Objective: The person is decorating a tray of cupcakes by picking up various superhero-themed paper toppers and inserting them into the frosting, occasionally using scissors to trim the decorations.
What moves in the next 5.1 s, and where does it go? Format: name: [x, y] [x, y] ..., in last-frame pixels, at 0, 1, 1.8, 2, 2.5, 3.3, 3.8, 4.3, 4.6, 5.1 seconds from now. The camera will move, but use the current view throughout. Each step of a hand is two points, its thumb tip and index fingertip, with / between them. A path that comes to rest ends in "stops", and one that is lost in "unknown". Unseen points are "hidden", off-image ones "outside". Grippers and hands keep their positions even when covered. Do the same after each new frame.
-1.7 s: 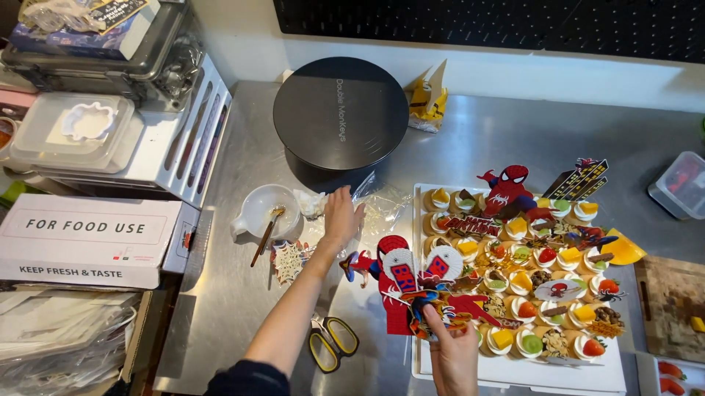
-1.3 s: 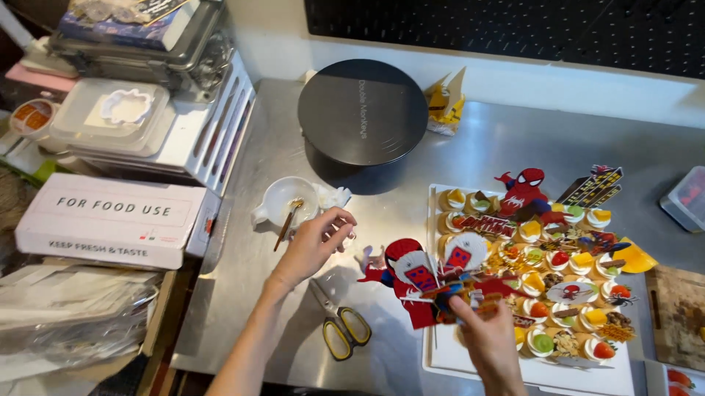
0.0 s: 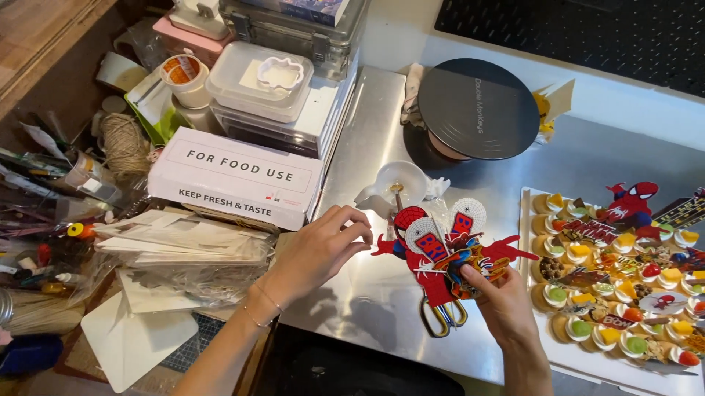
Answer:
bunch of Spider-Man paper toppers: [446, 259] [455, 225] [429, 293] [436, 289] [427, 281] [416, 277] [381, 304] [367, 302] [374, 301] [382, 300]
clear plastic bag: [358, 244] [368, 292] [356, 249] [367, 250] [370, 255] [359, 246] [332, 280] [325, 268] [326, 273] [333, 267]
left hand: [365, 249]/[366, 243] [351, 272]/[358, 276] [356, 237]/[352, 230] [359, 237]/[362, 232] [379, 253]/[374, 244] [401, 289]/[380, 257] [368, 293]/[363, 279] [363, 293]/[361, 289] [366, 292]/[369, 290] [376, 292]/[377, 284]
right hand: [466, 268]/[472, 258] [474, 233]/[476, 228] [443, 302]/[454, 294] [447, 299]/[460, 291] [432, 297]/[465, 278] [428, 291]/[428, 278] [410, 294]/[408, 291] [417, 276]/[400, 275] [412, 287]/[397, 280] [393, 288]/[394, 305]

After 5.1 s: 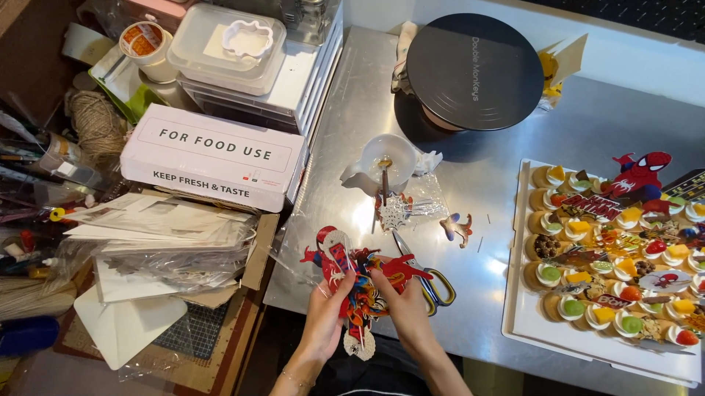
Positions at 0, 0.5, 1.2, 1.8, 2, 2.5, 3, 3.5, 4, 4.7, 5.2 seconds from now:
bunch of Spider-Man paper toppers: [359, 284] [354, 295] [365, 307] [335, 262] [339, 268] [300, 273] [313, 279] [447, 330] [536, 379] [408, 369] outside
clear plastic bag: [308, 251] [302, 273] [315, 280] [347, 243] [345, 246] [286, 257] [305, 253] [476, 292] [511, 330] [388, 339] [272, 361]
left hand: [352, 276]/[356, 267] [356, 304]/[359, 301] [363, 324]/[365, 308] [320, 282]/[358, 262] [322, 284]/[354, 270] [295, 274]/[297, 284] [297, 286]/[323, 265] [432, 323]/[450, 308] [513, 365]/[492, 330] [379, 378]/[387, 352] outside/[247, 382]
right hand: [371, 272]/[372, 289] [385, 269]/[375, 258] [373, 298]/[366, 287] [399, 251]/[402, 242] [369, 268]/[351, 260] [323, 268]/[321, 269] [348, 282]/[330, 255] [499, 337]/[505, 323] outside/[618, 394] outside/[449, 365] outside

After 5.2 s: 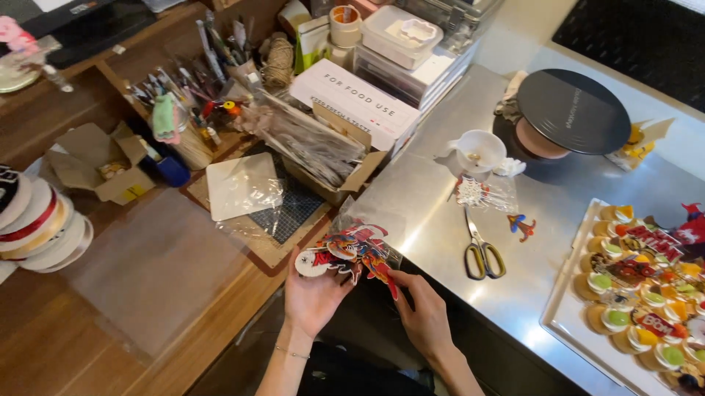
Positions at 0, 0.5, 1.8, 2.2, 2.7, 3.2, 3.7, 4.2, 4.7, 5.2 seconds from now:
bunch of Spider-Man paper toppers: [352, 253] [284, 252] [466, 190] [471, 177] [459, 173] [437, 186] [437, 162] [433, 167] [449, 154] [456, 154]
clear plastic bag: [366, 229] [271, 232] [460, 169] [459, 160] [457, 160] [436, 175] [440, 153] [433, 160] [441, 154] [459, 136]
left hand: [306, 252]/[338, 240] [275, 247]/[272, 232] [449, 171]/[448, 178] [464, 165]/[459, 166] [459, 165]/[456, 170] [446, 154]/[439, 160] [425, 146]/[423, 152] [426, 143]/[423, 149] [431, 139]/[429, 148] [454, 138]/[450, 145]
right hand: [394, 290]/[390, 272] [295, 290]/[292, 265] [478, 202]/[477, 215] [476, 191]/[480, 181] [455, 190]/[453, 176] [437, 196]/[435, 188] [470, 165]/[468, 148] [508, 133]/[512, 111] [506, 156]/[515, 136] [468, 162]/[473, 145]

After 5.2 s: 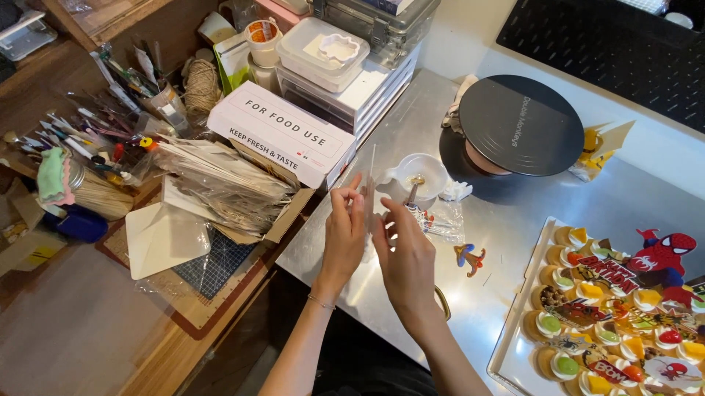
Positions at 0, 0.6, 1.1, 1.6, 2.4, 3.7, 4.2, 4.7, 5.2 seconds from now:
bunch of Spider-Man paper toppers: [367, 215] [366, 214] [350, 217] [345, 214] [350, 255] [317, 245] [319, 248] [340, 252] [349, 276]
clear plastic bag: [368, 192] [366, 203] [349, 206] [343, 201] [358, 240] [327, 232] [329, 238] [349, 246] [354, 284]
left hand: [361, 198]/[360, 203] [362, 200]/[363, 205] [339, 201]/[341, 203] [350, 215]/[335, 209] [316, 218]/[316, 214] [319, 233]/[312, 203] [323, 234]/[316, 203] [346, 239]/[338, 213] [333, 250]/[335, 257]
right hand: [381, 224]/[382, 206] [371, 231]/[366, 226] [360, 241]/[356, 232] [352, 234]/[356, 225] [389, 200]/[389, 189] [374, 217]/[376, 217] [359, 229]/[366, 227] [383, 230]/[385, 224] [460, 230]/[475, 235]

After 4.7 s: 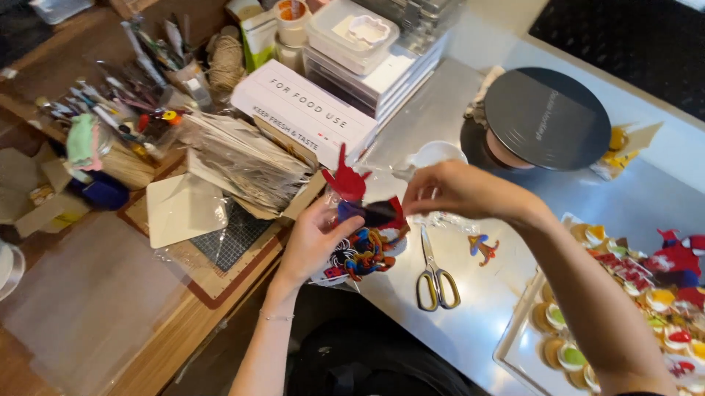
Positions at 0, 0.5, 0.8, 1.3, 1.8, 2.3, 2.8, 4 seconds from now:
bunch of Spider-Man paper toppers: [359, 231] [360, 260] [363, 262] [376, 283] [363, 266] [346, 281] [327, 337] outside
clear plastic bag: [369, 225] [365, 267] [368, 265] [378, 289] [363, 266] [344, 281] [326, 340] outside
clear packet of spiderweb toppers: [443, 220] [443, 220] [443, 217] [415, 296] [382, 268] [359, 283] [338, 356] outside
small Spider-Man cutout: [483, 249] [483, 249] [483, 249] [483, 249] [472, 244] [463, 241] [458, 289] outside
left hand: [366, 219]/[359, 193] [347, 234]/[347, 241] [358, 235]/[358, 247] [366, 264]/[366, 261] [372, 256]/[364, 253] [350, 264]/[341, 263] [332, 325]/[327, 317] outside
right hand: [404, 211]/[406, 206] [473, 223]/[488, 229] [471, 230]/[475, 231] [428, 250]/[423, 243] [468, 249]/[479, 240] [462, 253]/[471, 229] [454, 303]/[454, 285] outside

